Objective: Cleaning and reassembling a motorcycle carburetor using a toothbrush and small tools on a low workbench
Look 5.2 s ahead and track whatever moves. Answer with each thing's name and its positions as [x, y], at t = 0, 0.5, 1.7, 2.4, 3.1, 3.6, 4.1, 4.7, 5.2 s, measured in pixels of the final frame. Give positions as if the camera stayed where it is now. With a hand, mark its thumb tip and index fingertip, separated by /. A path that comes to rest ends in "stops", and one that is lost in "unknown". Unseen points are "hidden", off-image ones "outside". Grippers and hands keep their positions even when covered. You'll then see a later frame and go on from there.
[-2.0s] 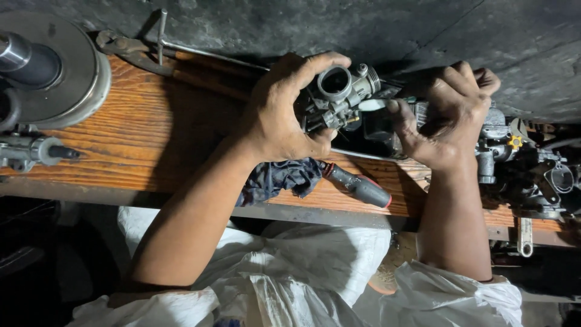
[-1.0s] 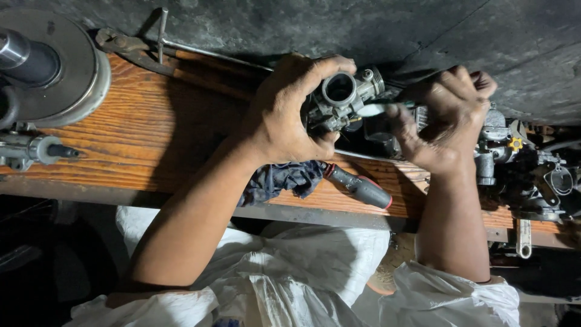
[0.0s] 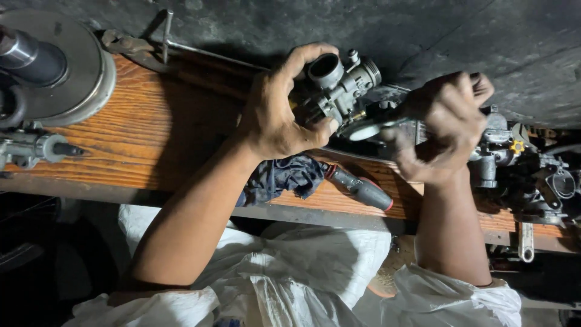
silver carburetor body: [338, 89] [335, 88] [335, 91] [332, 91] [334, 102] stops
green and white toothbrush: [398, 124] [404, 120] [413, 109] [410, 93] [410, 105] [411, 106] [414, 100] [400, 108] [409, 98]
left hand: [333, 127]/[334, 54] [336, 124]/[334, 51] [324, 120]/[335, 51] [327, 108]/[325, 51] [329, 117]/[332, 70] [327, 117]/[331, 70] stops
right hand: [396, 135]/[417, 139] [397, 141]/[404, 118] [374, 101]/[399, 104] [409, 89]/[416, 92] [404, 106]/[410, 101] [392, 106]/[409, 102] [394, 108]/[410, 95] [381, 109]/[401, 101] [391, 107]/[405, 92]

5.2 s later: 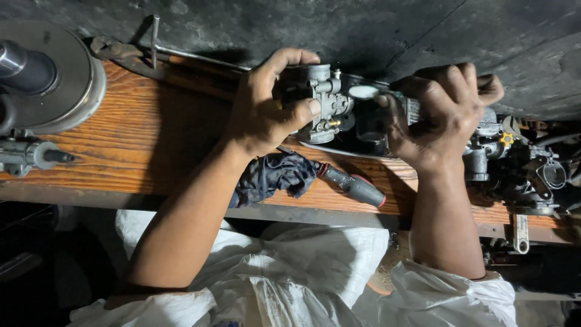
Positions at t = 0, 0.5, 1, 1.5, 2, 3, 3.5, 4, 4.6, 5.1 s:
silver carburetor body: [320, 98] [317, 80] [311, 74] [304, 69] [317, 75] [332, 95] stops
green and white toothbrush: [398, 94] [404, 110] [401, 109] [396, 105] [427, 79] [388, 110] [401, 102] [398, 100] [408, 93] [400, 97]
left hand: [311, 114]/[317, 65] [316, 108]/[306, 44] [318, 109]/[299, 39] [306, 102]/[288, 32] [322, 109]/[310, 37] [333, 124]/[337, 60] [341, 120]/[333, 57] [339, 116]/[325, 56] [331, 123]/[327, 59] [331, 126]/[329, 60]
right hand: [381, 104]/[394, 89] [356, 104]/[370, 101] [359, 106]/[366, 97] [362, 108]/[366, 97] [418, 75]/[429, 72] [376, 114]/[377, 93] [386, 98]/[397, 104] [379, 95]/[401, 107] [396, 88]/[409, 101] [384, 94]/[394, 98]

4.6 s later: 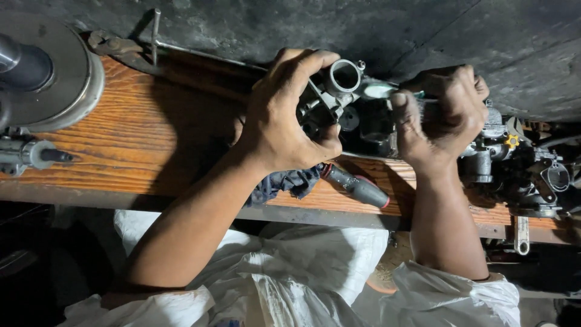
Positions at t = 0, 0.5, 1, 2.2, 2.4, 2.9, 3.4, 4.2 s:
silver carburetor body: [333, 93] [334, 94] [335, 96] [340, 87] [338, 88] [339, 100] [337, 102] [348, 109]
green and white toothbrush: [413, 94] [404, 98] [388, 111] [393, 122] [400, 118] [396, 111] [421, 92] [418, 94]
left hand: [334, 123]/[333, 58] [335, 126]/[335, 59] [343, 126]/[336, 61] [340, 136]/[340, 51] [338, 135]/[336, 50] [345, 141]/[346, 68] [338, 143]/[349, 70] [331, 141]/[361, 84]
right hand: [400, 89]/[414, 102] [389, 95]/[398, 99] [371, 111]/[383, 109] [379, 132]/[388, 122] [386, 124]/[397, 116] [381, 112]/[387, 109] [405, 86]/[416, 95] [399, 95]/[402, 84]

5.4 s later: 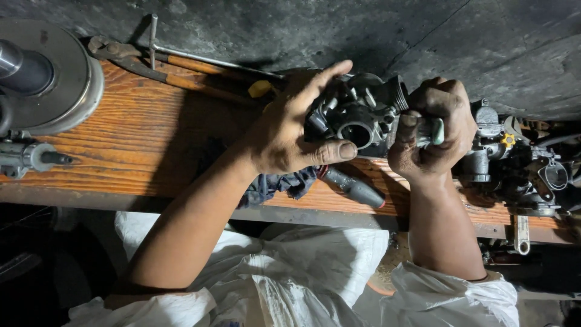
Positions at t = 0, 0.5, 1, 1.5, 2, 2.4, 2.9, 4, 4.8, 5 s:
silver carburetor body: [357, 111] [334, 80] [329, 75] [329, 78] [321, 73] [320, 68] [323, 69] [332, 81] [336, 86] [337, 88]
green and white toothbrush: [431, 134] [459, 85] [455, 68] [453, 74] [458, 78] [399, 95] [399, 116] [406, 99] [392, 108] [389, 107]
left hand: [348, 160]/[348, 65] [343, 128]/[315, 31] [338, 119]/[308, 31] [332, 121]/[313, 32] [329, 116]/[303, 30] [329, 107]/[296, 23] [329, 110]/[302, 26] [330, 113]/[323, 39] [328, 122]/[330, 42] [328, 124]/[333, 44]
right hand: [412, 108]/[416, 101] [451, 98]/[444, 68] [462, 65]/[444, 60] [457, 70]/[443, 53] [444, 86]/[438, 59] [407, 93]/[412, 97] [372, 104]/[376, 102] [414, 90]/[413, 93] [394, 102]/[396, 114] [390, 110]/[392, 97]

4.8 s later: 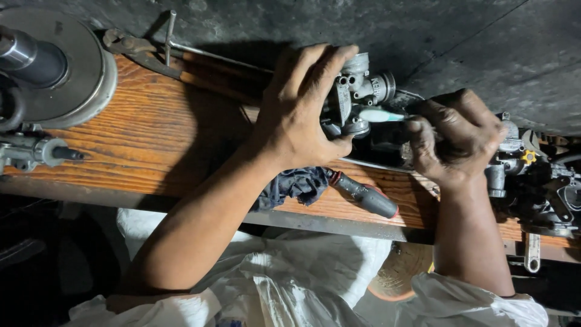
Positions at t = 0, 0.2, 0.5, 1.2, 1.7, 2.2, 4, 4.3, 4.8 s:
silver carburetor body: [356, 94] [357, 97] [352, 90] [350, 89] [352, 92] [346, 86] [345, 79] [347, 78] [355, 83]
green and white toothbrush: [410, 118] [407, 118] [421, 111] [422, 108] [412, 114] [445, 101] [427, 121] [420, 118] [430, 125]
left hand: [344, 129]/[353, 51] [344, 131]/[356, 53] [347, 129]/[346, 45] [349, 128]/[343, 45] [347, 127]/[346, 49] [348, 124]/[339, 43] [353, 122]/[320, 38] stops
right hand: [413, 113]/[414, 125] [409, 121]/[412, 107] [423, 107]/[426, 105] [423, 104]/[426, 97] [418, 112]/[418, 107] [449, 96]/[447, 92] [427, 114]/[434, 136] [421, 119]/[418, 122] [429, 108]/[443, 139]

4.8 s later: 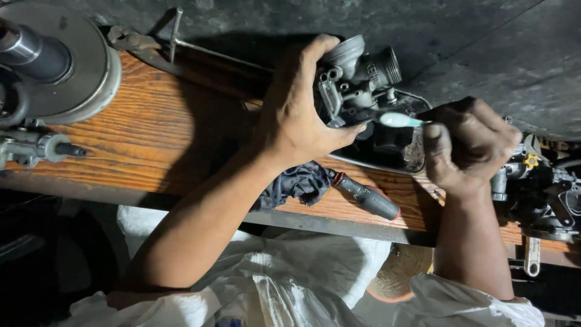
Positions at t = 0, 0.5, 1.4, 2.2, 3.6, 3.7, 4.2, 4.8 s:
silver carburetor body: [354, 82] [347, 77] [352, 85] [353, 91] [338, 71] [340, 74] [346, 80] [341, 76]
green and white toothbrush: [429, 124] [432, 112] [442, 121] [456, 113] [454, 105] [436, 105] hidden hidden
left hand: [351, 119]/[318, 35] [350, 120]/[327, 36] [350, 127]/[337, 41] [350, 133]/[348, 46] [359, 119]/[326, 31] [355, 116]/[322, 29] [350, 119]/[339, 33] [345, 112]/[330, 30]
right hand: [429, 107]/[442, 138] [438, 108]/[438, 125] [443, 117]/[438, 124] [450, 108]/[439, 102] [457, 101]/[438, 102] [450, 104]/[442, 100] [388, 120]/[393, 110] [377, 112]/[388, 105]

